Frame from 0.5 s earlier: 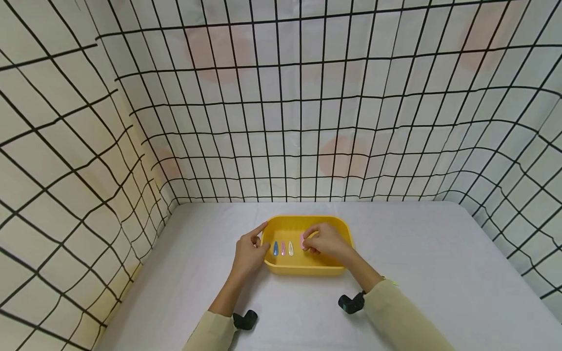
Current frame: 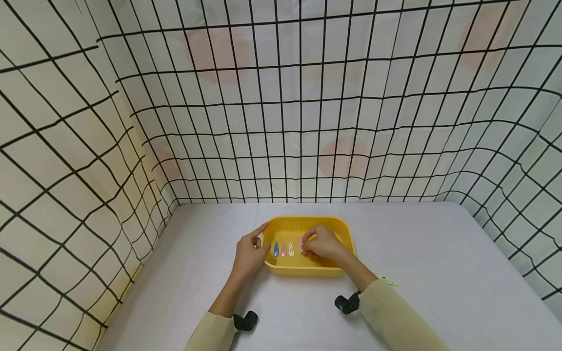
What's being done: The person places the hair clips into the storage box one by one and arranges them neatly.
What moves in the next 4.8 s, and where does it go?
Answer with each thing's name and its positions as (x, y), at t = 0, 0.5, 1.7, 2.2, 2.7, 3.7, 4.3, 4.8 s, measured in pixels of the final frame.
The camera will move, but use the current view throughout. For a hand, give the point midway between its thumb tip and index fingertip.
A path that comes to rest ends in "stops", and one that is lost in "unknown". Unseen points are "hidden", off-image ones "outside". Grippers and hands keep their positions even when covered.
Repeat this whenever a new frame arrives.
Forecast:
right hand: (306, 245) (305, 249) (315, 241) (331, 234) (360, 236) (389, 268) (391, 276) (386, 282)

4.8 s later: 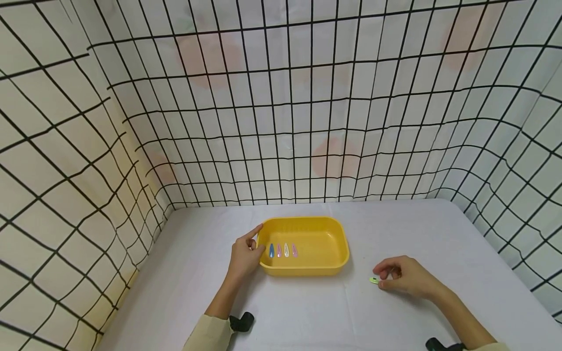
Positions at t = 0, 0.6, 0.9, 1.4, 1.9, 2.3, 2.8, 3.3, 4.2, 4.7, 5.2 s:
light green hair clip: (376, 281) (380, 267) (382, 265) (387, 272) (384, 269) (381, 258) (370, 241) (343, 231) (307, 232) (302, 239) (303, 247)
right hand: (379, 279) (380, 268) (383, 261) (390, 269) (389, 269) (386, 256) (374, 240) (349, 230) (313, 232) (308, 240) (308, 247)

